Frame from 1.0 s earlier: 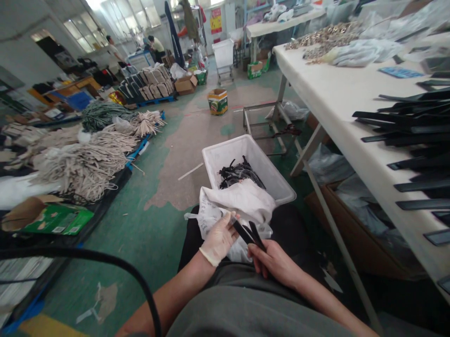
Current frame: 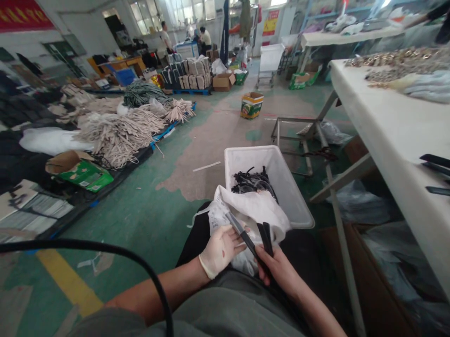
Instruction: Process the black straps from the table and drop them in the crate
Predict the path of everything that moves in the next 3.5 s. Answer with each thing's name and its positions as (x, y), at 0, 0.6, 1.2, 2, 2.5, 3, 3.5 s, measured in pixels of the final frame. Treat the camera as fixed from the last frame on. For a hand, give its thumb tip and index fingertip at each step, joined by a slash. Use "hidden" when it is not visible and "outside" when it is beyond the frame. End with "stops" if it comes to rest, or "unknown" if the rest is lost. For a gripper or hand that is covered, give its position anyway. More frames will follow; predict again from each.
black strap: (250, 246) (238, 249) (245, 235) (249, 221) (267, 250) (265, 248) (263, 244)
black strap: (266, 240) (245, 262) (265, 247) hidden hidden hidden hidden
clear plastic sleeve: (231, 218) (220, 213) (211, 194) (237, 184) (255, 216) (251, 214) (246, 217)
left hand: (232, 227)/(242, 226) (227, 221)/(228, 224) (230, 214)/(229, 216) (247, 202)/(242, 200) (259, 227)/(258, 230) (256, 228)/(254, 230) (255, 224)/(252, 225)
right hand: (255, 244)/(257, 263) (250, 267)/(247, 265) (251, 243)/(254, 257) (256, 248)/(256, 257) (274, 268)/(273, 273) (276, 267)/(274, 275) (271, 259)/(272, 271)

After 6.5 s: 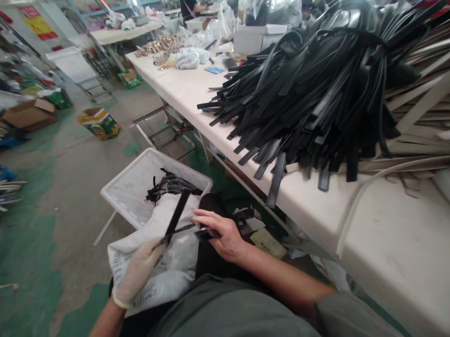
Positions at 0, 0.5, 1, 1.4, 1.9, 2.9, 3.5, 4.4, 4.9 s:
black strap: (174, 221) (132, 185) hidden hidden hidden hidden hidden hidden hidden
black strap: (206, 234) (215, 253) (212, 240) (214, 234) (162, 247) (156, 229) (164, 231) (170, 242) (180, 229)
black strap: hidden hidden hidden hidden hidden (159, 225) (169, 229) (175, 239) (183, 226)
clear plastic sleeve: (183, 228) (149, 193) hidden hidden hidden hidden hidden hidden hidden
clear plastic sleeve: hidden hidden hidden (163, 248) (156, 291) (161, 257) (162, 259) (158, 247) (168, 244)
left hand: (166, 243)/(169, 240) (141, 187)/(136, 185) (158, 255)/(154, 255) (156, 249)/(159, 253) (149, 319)/(155, 329) (166, 263)/(169, 269) (161, 261)/(168, 266) (163, 252)/(163, 254) (158, 251)/(157, 246)
right hand: (202, 231)/(191, 224) (218, 249)/(206, 246) (214, 242)/(205, 239) (212, 237)/(208, 235) (161, 251)/(155, 277) (147, 241)/(152, 245) (158, 251)/(166, 251) (161, 268)/(174, 261) (168, 250)/(178, 247)

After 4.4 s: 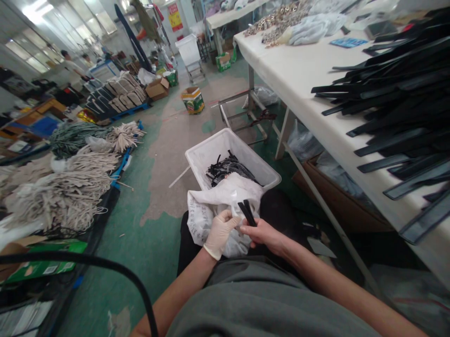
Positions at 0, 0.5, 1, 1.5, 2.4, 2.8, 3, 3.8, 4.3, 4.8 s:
black strap: (245, 213) (258, 207) (255, 211) (250, 217) (246, 226) (245, 219) (243, 223) (214, 212) (211, 235) (207, 229)
black strap: (250, 213) (262, 206) (260, 211) (255, 216) (250, 225) (250, 216) (249, 217) (234, 214) (229, 229) (223, 228)
clear plastic sleeve: (236, 211) (242, 213) (251, 233) (247, 224) (233, 210) (237, 212) (231, 208) (178, 192) (168, 220) (184, 220)
left hand: (242, 217)/(237, 219) (232, 214)/(229, 210) (251, 228)/(260, 241) (248, 221)/(247, 232) (229, 203)/(231, 205) (243, 212)/(243, 215) (233, 206)/(234, 209) (193, 201)/(197, 196) (188, 228)/(192, 231) (207, 231)/(208, 234)
right hand: (237, 228)/(243, 229) (246, 218)/(250, 220) (246, 219)/(246, 220) (244, 225)/(240, 216) (240, 233)/(248, 255) (241, 224)/(245, 244) (243, 226)/(242, 237) (224, 219)/(231, 232) (221, 236)/(228, 244) (221, 234)/(230, 239)

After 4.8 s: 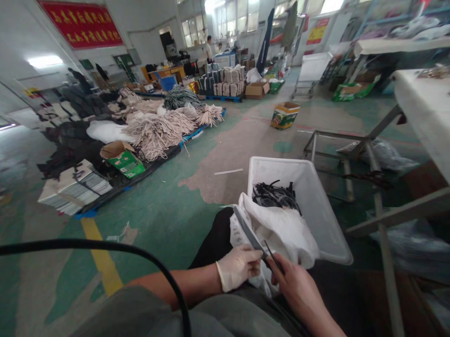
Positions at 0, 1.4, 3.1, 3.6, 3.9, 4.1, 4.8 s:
black strap: (257, 245) (283, 271) hidden hidden hidden (297, 267) hidden
black strap: (274, 259) (332, 290) hidden hidden hidden outside hidden
clear plastic sleeve: (240, 218) (255, 227) hidden hidden hidden (309, 283) hidden
right hand: (271, 264)/(273, 275) (314, 283)/(301, 263) unknown

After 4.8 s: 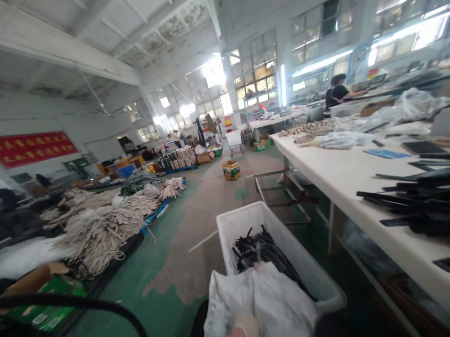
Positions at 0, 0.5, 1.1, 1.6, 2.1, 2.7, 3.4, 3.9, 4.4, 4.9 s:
black strap: hidden hidden outside (274, 279) (264, 283) (281, 234) (291, 240) outside outside outside
clear plastic sleeve: hidden hidden outside (259, 321) (257, 311) (273, 314) (271, 293) outside outside (238, 296)

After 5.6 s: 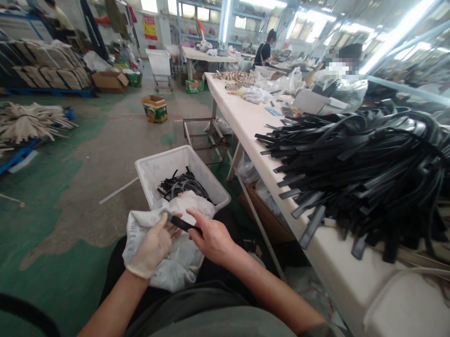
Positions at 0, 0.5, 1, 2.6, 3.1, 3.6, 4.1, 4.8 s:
black strap: (183, 225) (187, 226) (190, 225) (185, 269) (203, 289) (215, 261) (230, 268) (199, 187)
clear plastic sleeve: (165, 216) (171, 214) (179, 217) (184, 258) (206, 291) (216, 271) (231, 273) (199, 187)
left hand: (172, 218)/(179, 213) (185, 221)/(190, 220) (188, 221)/(197, 222) (164, 205)/(168, 202) (199, 235)/(206, 233) (208, 239)/(210, 220) (218, 242)/(225, 255) (168, 159)/(171, 164)
right hand: (189, 231)/(185, 211) (196, 230)/(188, 217) (200, 233)/(193, 217) (228, 250)/(221, 268) (219, 191)/(206, 195) (211, 210)/(193, 214) (244, 201)/(230, 204) (240, 201)/(239, 196)

